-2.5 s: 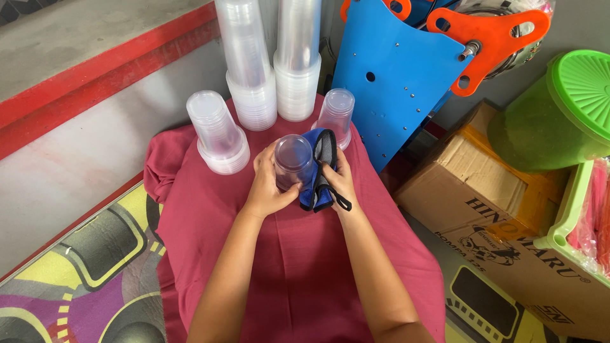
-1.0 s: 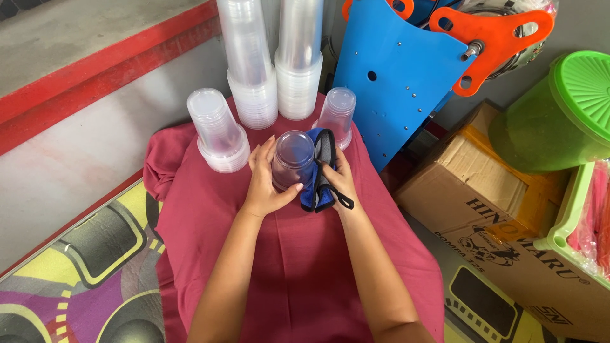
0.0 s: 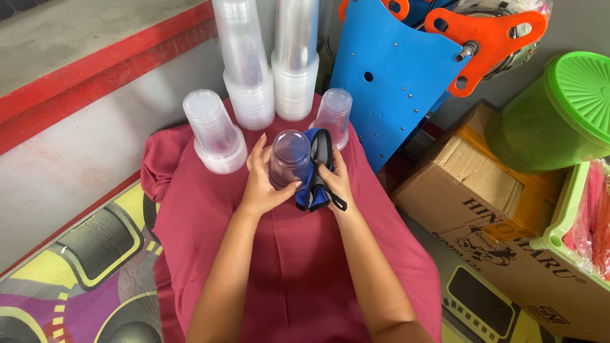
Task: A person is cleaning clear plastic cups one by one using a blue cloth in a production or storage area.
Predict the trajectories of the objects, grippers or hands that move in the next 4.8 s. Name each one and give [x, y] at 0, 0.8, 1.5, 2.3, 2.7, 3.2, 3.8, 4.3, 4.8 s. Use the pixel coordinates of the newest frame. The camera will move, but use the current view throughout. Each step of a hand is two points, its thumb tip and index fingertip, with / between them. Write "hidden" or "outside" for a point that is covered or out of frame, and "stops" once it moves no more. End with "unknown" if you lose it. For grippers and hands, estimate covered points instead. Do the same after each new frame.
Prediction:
clear plastic cup: [290, 158] [288, 162] [286, 161] [270, 147] [286, 149] hidden hidden hidden hidden
blue cloth with black trim: [316, 171] [316, 172] [314, 172] [307, 173] [303, 156] [274, 136] [267, 135] [269, 144] [283, 140]
left hand: [298, 186]/[264, 138] [302, 189]/[265, 137] [302, 190]/[265, 139] [300, 171]/[269, 137] [300, 180]/[275, 146] [299, 175]/[280, 154] [297, 175]/[279, 151] [295, 178]/[278, 153] [291, 176]/[272, 151]
right hand: [313, 162]/[318, 144] [314, 162]/[317, 146] [314, 162]/[317, 146] [316, 173]/[313, 150] [312, 167]/[305, 147] [294, 156]/[271, 135] [282, 157]/[262, 131] [287, 170]/[266, 141] [295, 169]/[285, 128]

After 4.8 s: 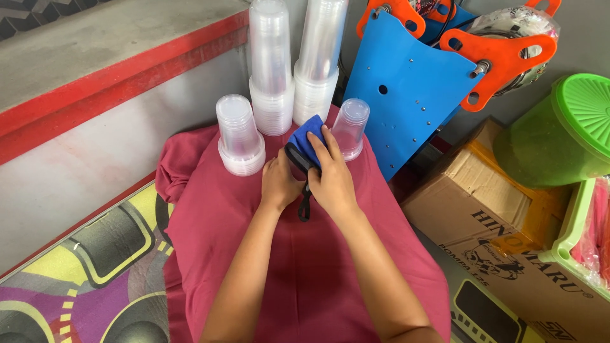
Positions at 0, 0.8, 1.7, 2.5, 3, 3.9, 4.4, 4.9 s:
clear plastic cup: hidden [295, 148] [296, 167] [295, 165] [302, 157] [282, 154] [289, 154] [287, 143]
blue cloth with black trim: [306, 145] [311, 149] [291, 132] [289, 134] [314, 155] [326, 156] [309, 178] [300, 179]
left hand: [308, 181]/[292, 156] [304, 173]/[291, 152] [321, 179]/[294, 159] [314, 179]/[291, 157] [316, 184]/[293, 152] [307, 172]/[274, 145] [310, 175]/[280, 141] [301, 166]/[282, 142]
right hand: [315, 172]/[309, 134] [302, 165]/[317, 137] [288, 138]/[290, 126] [284, 133]/[292, 130] [319, 134]/[312, 120] [344, 144]/[332, 135] [313, 172]/[301, 160] [305, 206]/[297, 167]

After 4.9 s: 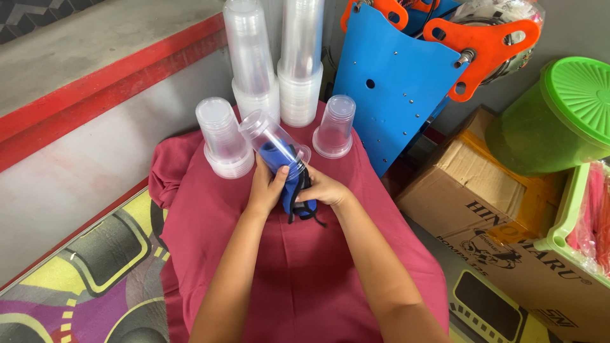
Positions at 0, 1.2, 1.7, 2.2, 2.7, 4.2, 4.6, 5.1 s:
clear plastic cup: [274, 142] [284, 162] [285, 161] [293, 158] [285, 155] [290, 162] [280, 162] [288, 152]
blue cloth with black trim: [290, 177] [293, 181] [295, 178] [305, 176] [293, 176] [309, 175] [305, 180] [307, 171]
left hand: [288, 165]/[270, 141] [294, 178]/[283, 153] [297, 186]/[285, 156] [299, 179]/[280, 142] [295, 179]/[283, 150] [298, 181]/[265, 148] [302, 178]/[261, 146] [295, 174]/[267, 150]
right hand: [296, 205]/[286, 165] [290, 183]/[282, 175] [293, 178]/[285, 164] [296, 175]/[291, 163] [290, 183]/[284, 170] [308, 160]/[302, 154] [303, 162]/[296, 156] [304, 161]/[297, 154]

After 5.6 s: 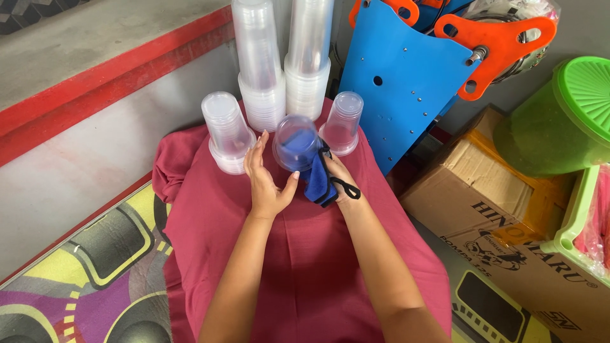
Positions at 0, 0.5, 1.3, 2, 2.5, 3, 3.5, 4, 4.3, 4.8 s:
clear plastic cup: [295, 144] [281, 155] [287, 151] [268, 154] [296, 148] [304, 182] [304, 172] [304, 162] [300, 157] [294, 163]
blue cloth with black trim: [313, 168] [310, 177] [310, 175] [311, 167] [347, 157] [300, 156] [296, 163] [323, 160] [321, 162] [331, 160]
left hand: [298, 171]/[262, 142] [304, 176]/[257, 145] [302, 175]/[256, 145] [293, 171]/[251, 148] [309, 178]/[284, 146] [315, 194]/[301, 161] [318, 193]/[302, 160] [315, 195]/[298, 157] [314, 184]/[291, 146] [310, 183]/[279, 151]
right hand: [310, 157]/[304, 150] [304, 164]/[298, 154] [304, 164]/[299, 154] [303, 161]/[303, 147] [348, 163]/[365, 141] [321, 176]/[296, 155] [316, 183]/[291, 164] [328, 165]/[323, 150] [321, 162]/[318, 153] [328, 156]/[329, 144]

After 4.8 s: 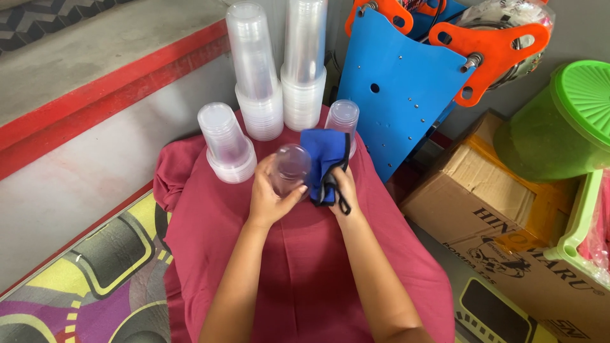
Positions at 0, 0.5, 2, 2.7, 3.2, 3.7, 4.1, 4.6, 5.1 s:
clear plastic cup: [289, 169] [268, 165] [342, 100] [341, 122] stops
blue cloth with black trim: [325, 165] [302, 184] [297, 199] [295, 201] [299, 202] [285, 192] [269, 185] [245, 173] [258, 160]
left hand: [304, 188]/[273, 157] [295, 179]/[268, 154] [358, 126]/[327, 94] [349, 136]/[326, 97] [341, 134]/[319, 102] [247, 165]/[185, 145] [253, 168]/[200, 138] [249, 163]/[201, 141] [252, 168]/[202, 145]
right hand: [321, 161]/[322, 149] [302, 179]/[303, 165] [292, 186]/[287, 179] [291, 188]/[284, 182] [294, 190]/[289, 182] [294, 187]/[281, 182] [272, 177]/[262, 156] [209, 149]/[231, 109] [215, 140]/[224, 106]

